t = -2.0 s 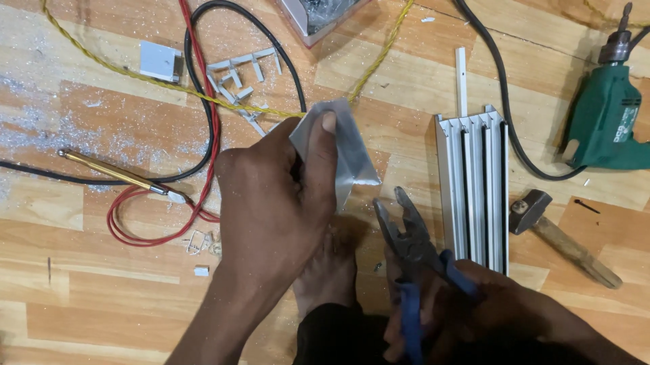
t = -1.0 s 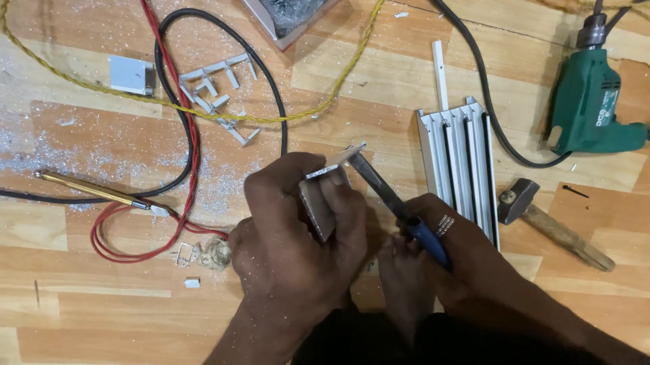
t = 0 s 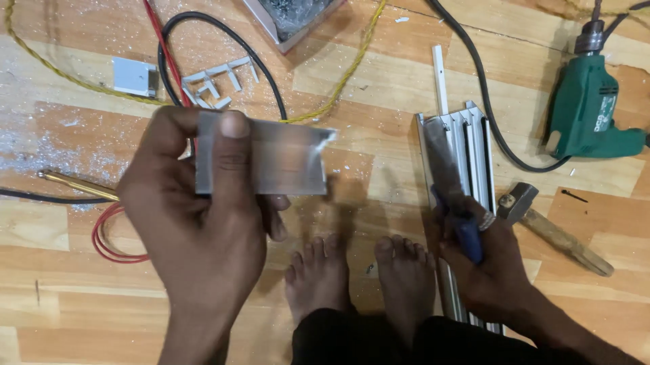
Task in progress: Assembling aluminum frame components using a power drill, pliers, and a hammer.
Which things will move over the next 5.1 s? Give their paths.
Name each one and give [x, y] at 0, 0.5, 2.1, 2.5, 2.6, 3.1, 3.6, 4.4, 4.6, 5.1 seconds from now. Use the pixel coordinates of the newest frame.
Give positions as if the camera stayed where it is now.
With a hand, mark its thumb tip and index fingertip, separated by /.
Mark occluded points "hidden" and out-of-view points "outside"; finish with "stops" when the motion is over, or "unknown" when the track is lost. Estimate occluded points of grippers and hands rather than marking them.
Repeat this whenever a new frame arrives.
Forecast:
small aluminum angle bracket: [266, 156] [282, 167] hidden [302, 119] [305, 122] [275, 140] [297, 165] [294, 164] [277, 175] [343, 159]
blue-handled pliers: [452, 198] [420, 200] hidden [376, 168] [391, 178] [421, 181] [404, 195] [404, 236] [407, 237] [413, 256]
left hand: [253, 125]/[259, 145] [312, 149]/[280, 150] unknown
right hand: [444, 243]/[438, 224] [429, 266]/[408, 238] unknown

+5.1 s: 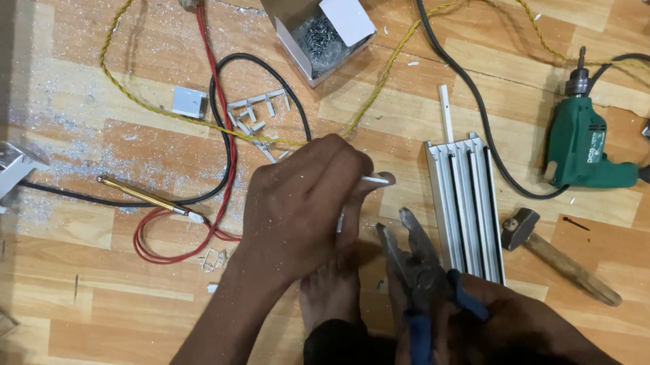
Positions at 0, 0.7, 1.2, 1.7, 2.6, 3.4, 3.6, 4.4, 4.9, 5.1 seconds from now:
small aluminum angle bracket: [368, 181] [312, 145] [317, 200] [333, 217] [317, 158] [339, 168] [361, 161] [332, 189] [354, 150] [368, 141]
blue-handled pliers: [424, 279] [433, 263] [440, 246] [432, 282] [429, 234] [425, 246] [418, 253] [428, 245] [432, 263] [435, 274]
left hand: [374, 181]/[358, 179] [354, 128]/[335, 133] [338, 150]/[329, 145] [371, 192]/[351, 172] [331, 126]/[282, 102] [369, 142]/[310, 120] [397, 147]/[352, 111] [369, 144]/[339, 120] [384, 127]/[346, 97] [407, 137]/[366, 66]
right hand: [479, 333]/[431, 303] [489, 316]/[436, 288] [477, 276]/[441, 251] [477, 310]/[439, 272] [450, 292]/[444, 269] [462, 317]/[429, 305] [467, 317]/[418, 302] [469, 304]/[428, 306] [469, 318]/[433, 312] [497, 339]/[466, 338]

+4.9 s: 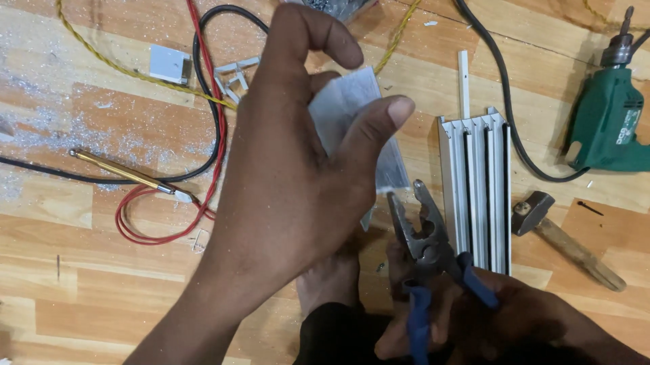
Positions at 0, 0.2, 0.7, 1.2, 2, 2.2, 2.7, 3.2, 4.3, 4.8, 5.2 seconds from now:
small aluminum angle bracket: [355, 132] [376, 122] [359, 164] [346, 185] [321, 169] [312, 149] [329, 175] [325, 199] [325, 199] [302, 153] [311, 163]
blue-handled pliers: [432, 253] [432, 262] [451, 261] [418, 273] [415, 238] [421, 234] [419, 231] [419, 220] [424, 226] [419, 219] [416, 239]
left hand: [397, 102]/[349, 59] [427, 118]/[381, 13] [424, 160]/[365, 95] [407, 144]/[340, 116] [317, 106]/[315, 114] [344, 110]/[296, 106] [382, 137]/[325, 118] [368, 151]/[315, 157] [340, 132]/[324, 129] [310, 104]/[270, 96] [349, 127]/[293, 99]
right hand: [468, 316]/[428, 304] [494, 334]/[460, 329] [510, 314]/[460, 305] [496, 319]/[442, 303] [453, 285]/[419, 246] [446, 280]/[427, 250] [453, 274]/[419, 245] [440, 260]/[418, 232] [450, 264]/[442, 243] [449, 308]/[411, 266] [441, 314]/[411, 275]

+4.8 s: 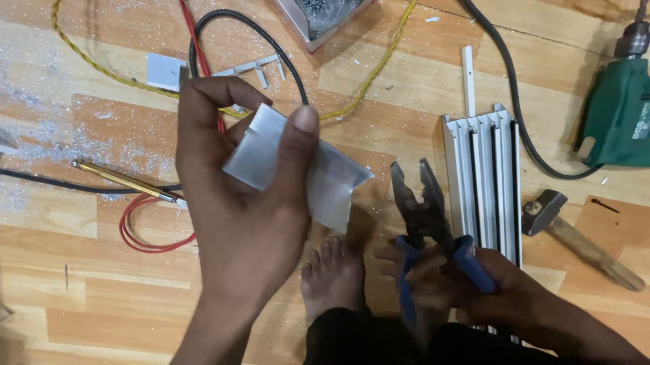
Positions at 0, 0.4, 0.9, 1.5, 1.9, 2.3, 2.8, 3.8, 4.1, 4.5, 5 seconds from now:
small aluminum angle bracket: [305, 167] [313, 181] [322, 223] [304, 188] [316, 187] [318, 185] [325, 184] hidden hidden hidden [479, 92]
blue-handled pliers: [429, 223] [422, 245] [429, 265] [418, 246] [424, 250] [408, 253] [407, 267] hidden hidden hidden [420, 192]
grooved aluminum track section: [483, 198] [483, 198] [483, 198] [483, 198] [483, 198] [483, 198] [483, 198] hidden hidden hidden [535, 187]
left hand: [310, 117]/[269, 111] [351, 142]/[292, 116] [327, 144]/[315, 140] [334, 143]/[277, 127] [316, 128]/[272, 116] [306, 131]/[295, 132] [326, 133]/[300, 123] unknown
right hand: [462, 315]/[422, 271] [455, 321]/[423, 280] [432, 288]/[404, 258] [443, 285]/[408, 251] [439, 277]/[416, 255] [442, 307]/[400, 273] [433, 317]/[400, 282] unknown

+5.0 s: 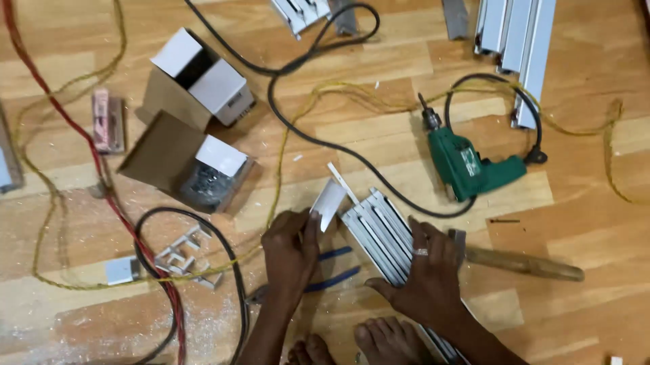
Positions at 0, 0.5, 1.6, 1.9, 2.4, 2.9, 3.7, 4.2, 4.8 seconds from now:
small aluminum angle bracket: [328, 203] [364, 201] [363, 212] [365, 209] [366, 210] [363, 212] [365, 209] [368, 217] [367, 215]
grooved aluminum track section: [391, 248] [395, 252] [397, 257] [394, 254] [394, 255] [393, 253] [393, 254] [400, 280] [392, 267]
wooden-handled hammer: [513, 261] [513, 261] [513, 261] [513, 261] [513, 261] [513, 261] [513, 261] [513, 261] [501, 269]
left hand: [316, 217]/[314, 212] [348, 215]/[350, 204] [359, 225]/[355, 211] [353, 223]/[355, 210] [353, 224]/[356, 212] [374, 238]/[358, 214] [388, 248]/[358, 212] [386, 254]/[356, 219] [384, 252]/[356, 220]
right hand: [376, 284]/[405, 228] [396, 291]/[421, 234] [392, 287]/[415, 233] [392, 287]/[416, 234] [393, 290]/[416, 236] [393, 288]/[414, 234] [387, 292]/[418, 235] outside [503, 286]/[505, 256]

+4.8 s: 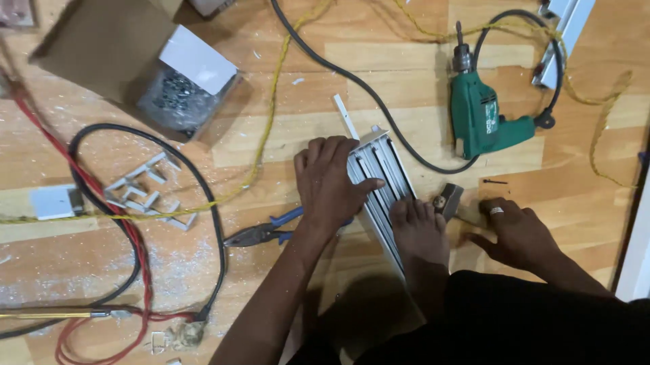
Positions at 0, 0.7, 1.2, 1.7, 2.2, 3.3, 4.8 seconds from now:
grooved aluminum track section: [386, 203] [393, 185] [392, 180] [393, 185] stops
wooden-handled hammer: [469, 215] [431, 146] [403, 95] [406, 106] [484, 212] [477, 186] [477, 186]
green corded power drill: [477, 114] [477, 114] [477, 114] [477, 114] [477, 114] [488, 107] [483, 207]
left hand: [379, 187]/[354, 145] [388, 182]/[356, 146] [387, 182]/[357, 145] [384, 186]/[351, 148] [210, 219]/[206, 207] [179, 109]/[185, 103] [350, 160]/[362, 163]
right hand: [473, 231]/[483, 204] [452, 108]/[437, 90] [435, 109]/[435, 98] [442, 122]/[441, 91] [392, 221]/[393, 219] [471, 167]/[481, 132] [527, 236]/[515, 204]

